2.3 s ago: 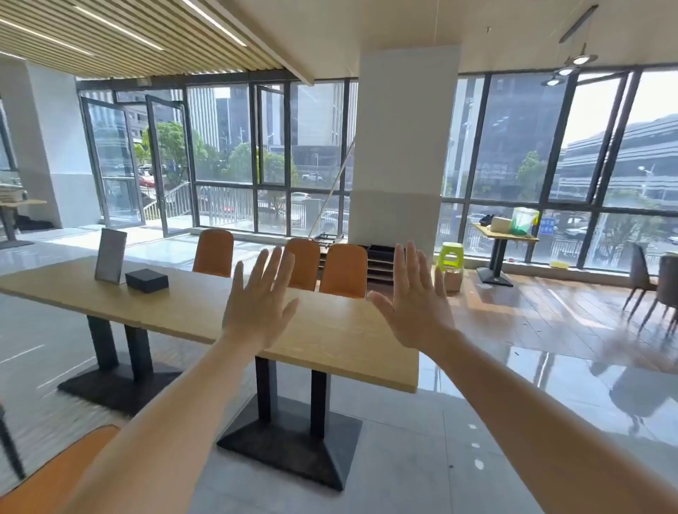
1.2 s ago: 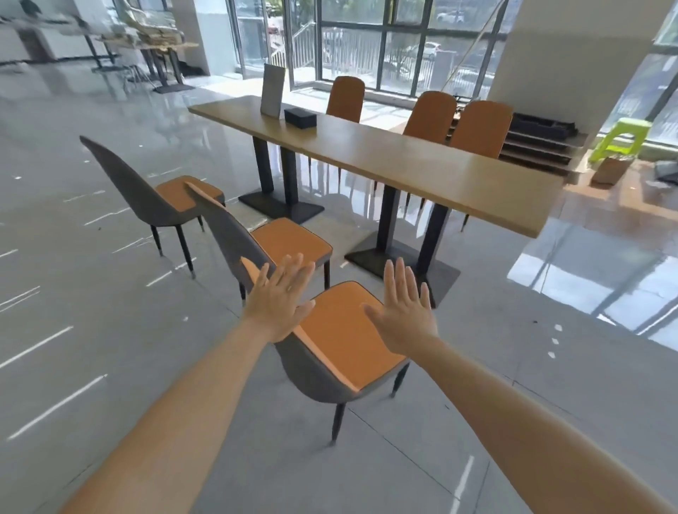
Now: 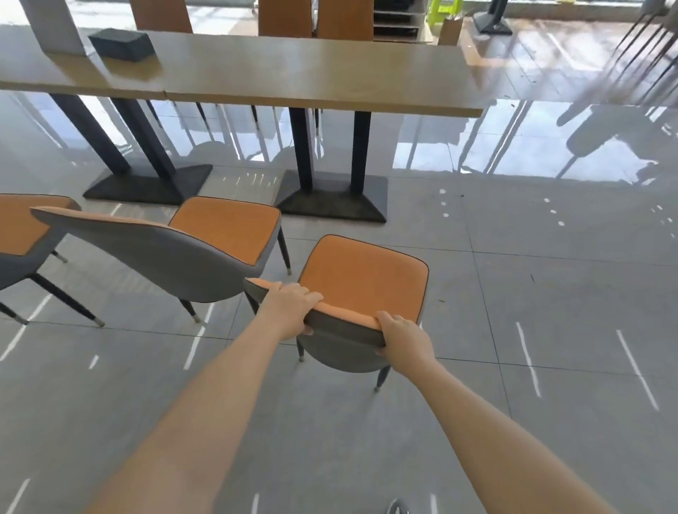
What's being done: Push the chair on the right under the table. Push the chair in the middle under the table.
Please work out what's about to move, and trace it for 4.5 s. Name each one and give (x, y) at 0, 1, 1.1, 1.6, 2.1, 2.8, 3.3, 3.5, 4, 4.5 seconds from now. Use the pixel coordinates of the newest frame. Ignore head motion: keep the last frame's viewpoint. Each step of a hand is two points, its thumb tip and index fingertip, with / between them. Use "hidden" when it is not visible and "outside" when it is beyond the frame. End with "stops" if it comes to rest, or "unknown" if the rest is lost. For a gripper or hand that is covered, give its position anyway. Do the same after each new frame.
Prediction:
orange and gray chair: (355, 302) (375, 238) (376, 232) (378, 197) (376, 183) (385, 184) stops
left hand: (314, 326)/(321, 294) (376, 219)/(375, 208) (377, 210)/(376, 199) (388, 160)/(388, 150) (381, 139)/(384, 129) (380, 135)/(375, 115) (313, 135)/(298, 102) (242, 145)/(220, 107) (28, 219)/outside (70, 230)/(76, 191)
right hand: (378, 345)/(377, 323) (431, 220)/(421, 211) (432, 209)/(421, 201) (438, 155)/(428, 151) (430, 137)/(421, 136) (415, 135)/(426, 113) (361, 134)/(372, 103) (297, 137)/(308, 99) (92, 207)/(107, 157) (120, 237)/(126, 211)

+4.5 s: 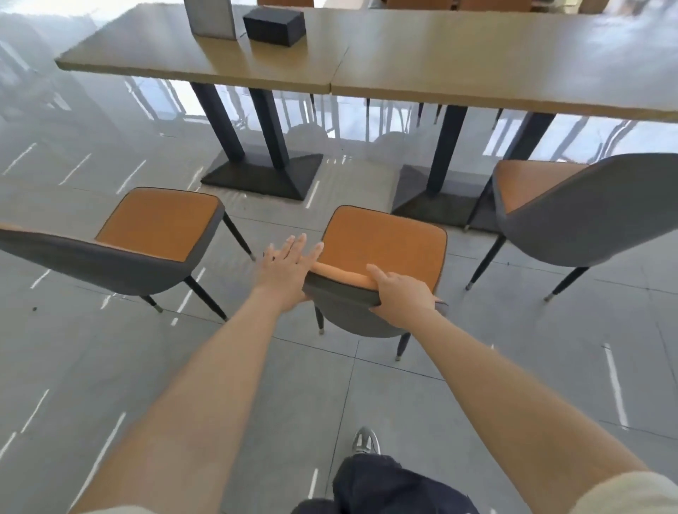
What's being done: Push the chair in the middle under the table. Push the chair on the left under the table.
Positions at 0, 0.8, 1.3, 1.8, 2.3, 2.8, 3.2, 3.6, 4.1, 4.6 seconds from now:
orange and gray chair: (371, 273) (379, 255) (403, 210) (411, 186) (411, 181) (367, 174) stops
left hand: (314, 288)/(319, 238) (340, 248)/(348, 236) (390, 181)/(399, 168) (393, 143)/(401, 135) (389, 140)/(388, 121) (203, 124)/(192, 95) outside outside outside outside
right hand: (369, 301)/(369, 264) (404, 258)/(394, 239) (448, 178)/(438, 167) (443, 145)/(437, 135) (430, 150)/(434, 135) (256, 119)/(269, 87) (12, 156)/(20, 118) outside outside outside/(6, 203)

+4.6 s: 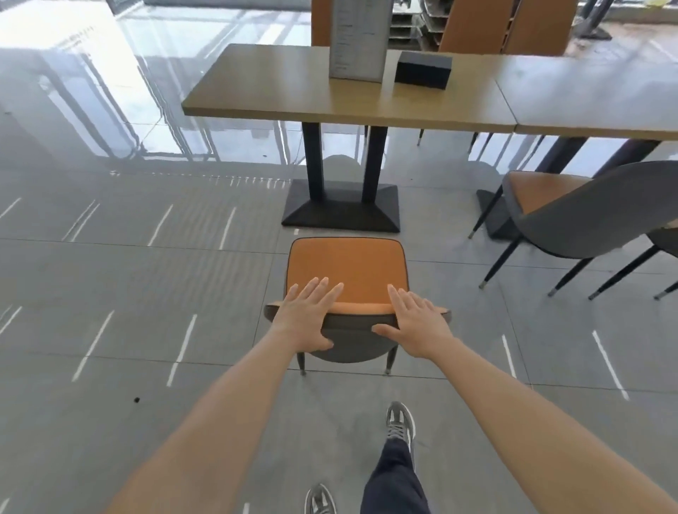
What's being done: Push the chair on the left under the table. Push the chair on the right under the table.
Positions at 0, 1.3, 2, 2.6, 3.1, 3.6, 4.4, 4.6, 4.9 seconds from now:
orange and gray chair: (347, 297) (348, 224) (337, 187) (333, 173) (302, 144) stops
left hand: (336, 340)/(341, 279) (336, 200)/(340, 190) (308, 156)/(318, 151) (303, 157)/(297, 139) (151, 108)/(143, 92) (93, 65)/(86, 50) (128, 1)/outside outside outside
right hand: (372, 322)/(388, 283) (388, 198)/(386, 190) (358, 162)/(354, 155) (318, 145)/(322, 142) (177, 105)/(183, 90) (114, 66)/(122, 52) (149, 8)/outside outside outside

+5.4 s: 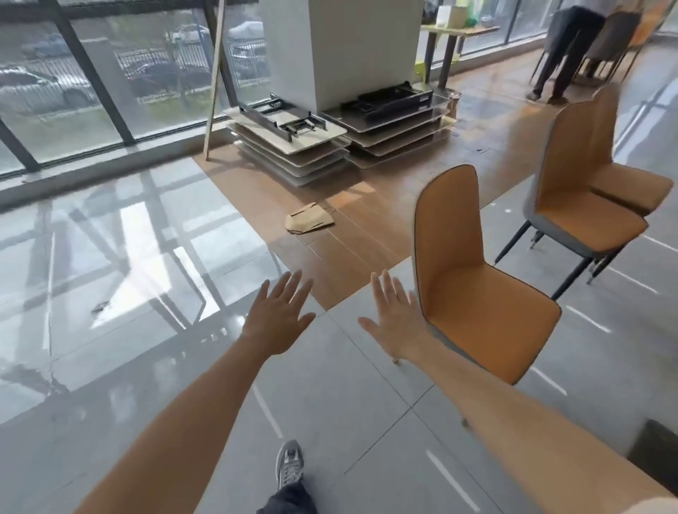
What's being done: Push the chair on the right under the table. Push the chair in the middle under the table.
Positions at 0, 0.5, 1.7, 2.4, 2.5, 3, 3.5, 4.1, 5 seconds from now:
orange and gray chair: (471, 281) (471, 281) (471, 281) (470, 269) (474, 273) (514, 303) (580, 346) (622, 374) (621, 373)
left hand: (315, 307)/(310, 271) (368, 177)/(377, 156) (465, 153)/(492, 187) (447, 188)/(463, 199) (449, 192)/(465, 204) (495, 211)/(513, 223) (567, 240)/(589, 254) (620, 256)/(648, 273) (580, 175)/(611, 170)
right hand: (358, 313)/(374, 271) (384, 193)/(408, 173) (461, 155)/(479, 187) (433, 200)/(445, 208) (435, 204)/(448, 212) (474, 228)/(488, 234) (553, 255)/(571, 265) (603, 272)/(628, 286) (568, 190)/(599, 195)

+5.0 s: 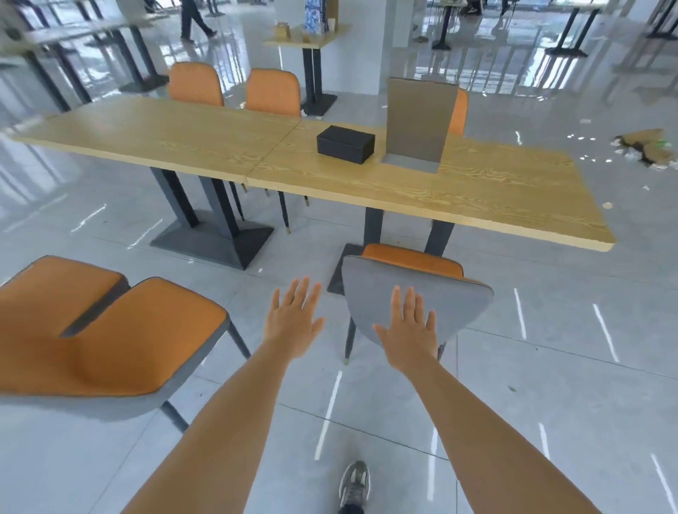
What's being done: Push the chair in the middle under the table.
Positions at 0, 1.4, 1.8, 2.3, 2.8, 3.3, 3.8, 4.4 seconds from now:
orange and gray chair: (132, 350) (132, 350) (136, 343) (142, 345) (174, 318) (215, 281) (234, 258) (236, 250)
left hand: (323, 310)/(316, 275) outside outside outside outside/(24, 289) (94, 249)/(114, 239) (137, 221)/(153, 212) (147, 212)/(154, 203)
right hand: (377, 319)/(399, 283) outside outside outside (39, 320)/(49, 304) (139, 259)/(143, 247) (179, 228)/(182, 219) (189, 219)/(198, 208)

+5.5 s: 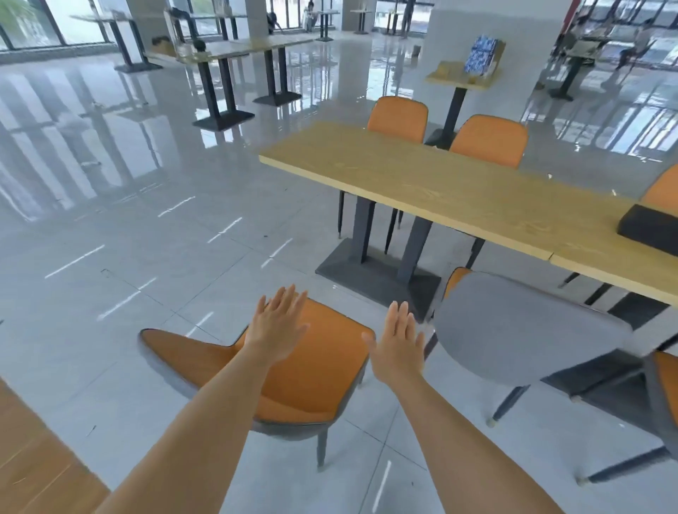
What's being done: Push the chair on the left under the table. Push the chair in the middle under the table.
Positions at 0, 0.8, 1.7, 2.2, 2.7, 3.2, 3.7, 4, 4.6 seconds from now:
orange and gray chair: (281, 376) (302, 364) (332, 310) (349, 289) (356, 282) (354, 277) (344, 265) stops
left hand: (308, 318)/(305, 284) (184, 374)/(205, 349) (268, 269)/(280, 258) (296, 231)/(307, 228) (315, 228)/(324, 219) (320, 229)/(329, 214) (362, 240)/(376, 222) (398, 259)/(415, 241) (492, 298)/(515, 276)
right hand: (366, 330)/(396, 302) (237, 408)/(250, 373) (322, 291)/(316, 278) (344, 260)/(343, 245) (361, 246)/(359, 234) (353, 245)/(369, 231) (377, 255)/(406, 244) (426, 288)/(466, 279) (520, 343)/(575, 341)

